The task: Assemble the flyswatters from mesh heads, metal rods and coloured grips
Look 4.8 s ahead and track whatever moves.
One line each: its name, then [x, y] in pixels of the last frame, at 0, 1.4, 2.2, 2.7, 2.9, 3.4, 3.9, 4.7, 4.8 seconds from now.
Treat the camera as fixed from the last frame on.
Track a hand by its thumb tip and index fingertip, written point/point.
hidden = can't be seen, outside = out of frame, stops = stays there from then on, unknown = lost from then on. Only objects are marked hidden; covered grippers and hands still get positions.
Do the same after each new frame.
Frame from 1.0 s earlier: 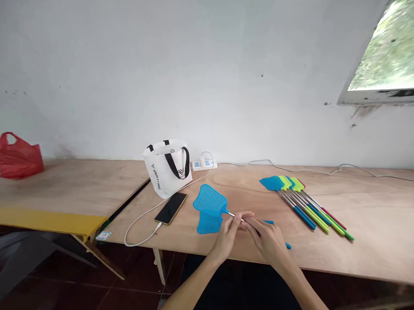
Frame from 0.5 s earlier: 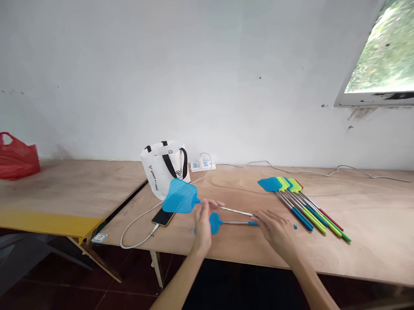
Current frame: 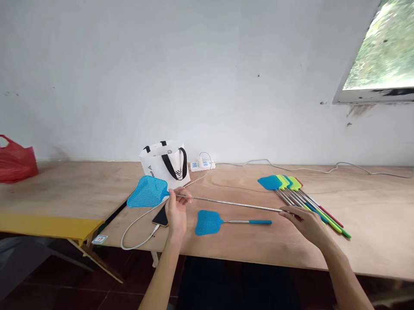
blue telescopic flyswatter: [217, 201] [211, 203] [217, 214] [223, 218] [216, 209] [258, 191] [243, 201] [229, 212] [229, 212]
blue telescopic flyswatter: [231, 222] [231, 222] [231, 222] [231, 222] [231, 222] [231, 222] [231, 222] [228, 220] [226, 210]
left hand: [172, 189]/[184, 191] [191, 191]/[198, 201] [213, 203]/[226, 207] [230, 211]/[243, 215] [220, 203]/[232, 205] [234, 214]/[240, 221] [224, 217]/[224, 222] [255, 275]/[259, 260] [252, 254]/[252, 235]
right hand: [280, 212]/[277, 213] [266, 211]/[266, 215] [243, 221]/[246, 228] [244, 225]/[241, 225] [246, 225]/[242, 224] [271, 205]/[271, 209] [264, 210]/[262, 211] [247, 219]/[244, 221] [251, 217]/[247, 217]

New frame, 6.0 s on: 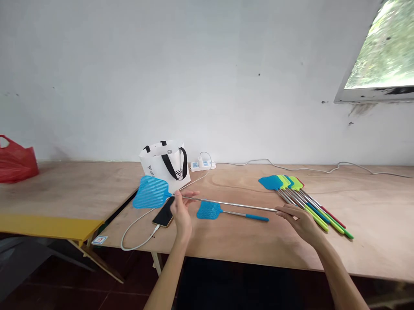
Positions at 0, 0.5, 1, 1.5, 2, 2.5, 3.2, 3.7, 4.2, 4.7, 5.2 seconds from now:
blue telescopic flyswatter: [217, 202] [221, 211] [217, 203] [214, 201] [226, 216] [217, 201] [225, 210] [225, 218] stops
left hand: [180, 190]/[193, 194] [230, 208]/[243, 214] [205, 196]/[215, 203] [166, 187]/[179, 192] [236, 213]/[247, 215] [173, 186]/[180, 196] [233, 207]/[244, 211] [243, 224]/[242, 239] [241, 223]/[240, 237] stops
right hand: [277, 210]/[273, 214] [241, 221]/[236, 222] [259, 213]/[260, 218] [281, 211]/[278, 211] [245, 222]/[241, 222] [281, 209]/[277, 210] [246, 220]/[239, 216] [249, 220]/[246, 219] [243, 226]/[242, 232] stops

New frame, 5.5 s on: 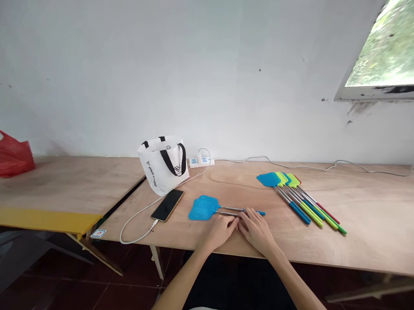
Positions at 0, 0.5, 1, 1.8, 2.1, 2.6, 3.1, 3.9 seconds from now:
blue telescopic flyswatter: [228, 208] [234, 205] [279, 193] stops
blue telescopic flyswatter: [224, 213] [232, 209] [274, 196] stops
right hand: [241, 220]/[239, 221] [253, 212]/[255, 217] [285, 209]/[286, 211] [292, 216]/[284, 209] [292, 213]/[283, 205] [287, 212]/[283, 204] [252, 217]/[247, 208] [238, 222]/[231, 216]

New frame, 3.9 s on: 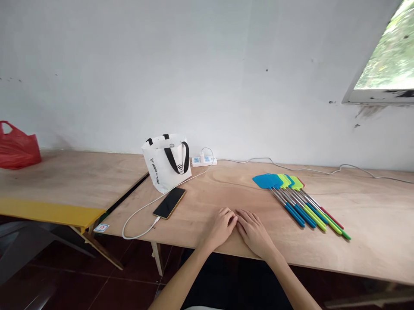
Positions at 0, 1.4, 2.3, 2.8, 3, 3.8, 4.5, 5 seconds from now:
stack of blue mesh heads: hidden hidden hidden [263, 182] [264, 182] [253, 191] stops
bunch of metal rods with blue grips: hidden hidden hidden [284, 202] [285, 203] [281, 213] stops
right hand: [240, 223]/[232, 216] [239, 223]/[232, 216] [280, 209]/[278, 199] [291, 212]/[286, 205] [291, 213]/[287, 205] [285, 217]/[280, 211] [280, 212]/[277, 210] [283, 212]/[278, 210]

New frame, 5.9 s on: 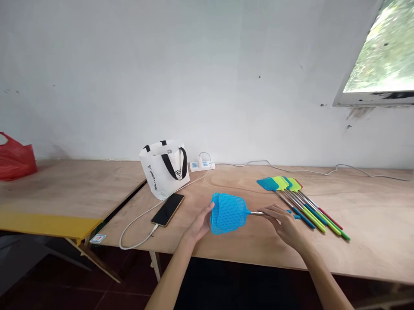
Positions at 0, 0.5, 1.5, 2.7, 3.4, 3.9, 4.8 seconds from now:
stack of blue mesh heads: [228, 213] [223, 221] [234, 230] [135, 253] [217, 183] [212, 180] [209, 184]
bunch of metal rods with blue grips: [268, 214] [256, 218] [273, 225] [338, 224] [271, 194] [265, 196] [253, 198]
left hand: [214, 202]/[225, 200] [213, 204]/[235, 205] [224, 217]/[244, 208] [136, 263]/[162, 221] [217, 190]/[219, 177] [217, 187]/[214, 177] [233, 220]/[230, 206]
right hand: [265, 214]/[256, 213] [260, 221]/[246, 215] [253, 227]/[250, 233] [318, 219]/[313, 214] [248, 202]/[246, 202] unknown

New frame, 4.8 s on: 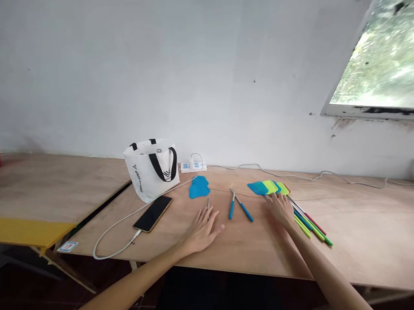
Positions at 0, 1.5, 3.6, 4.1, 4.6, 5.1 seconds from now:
stack of green and blue mesh heads: [263, 188] [242, 183] [157, 235] [201, 189] [205, 204] [205, 201]
bunch of metal rods with green and blue grips: [292, 215] [269, 204] [333, 225] [313, 233] [277, 218] [275, 215]
left hand: [221, 226]/[219, 211] [229, 191]/[242, 198] [168, 239]/[172, 214] [207, 200]/[206, 185] [212, 212]/[211, 197] [213, 209]/[213, 194]
right hand: [268, 200]/[268, 197] [264, 204]/[259, 205] [317, 217]/[315, 219] [295, 220]/[293, 226] [273, 213]/[270, 216] [257, 192]/[260, 191]

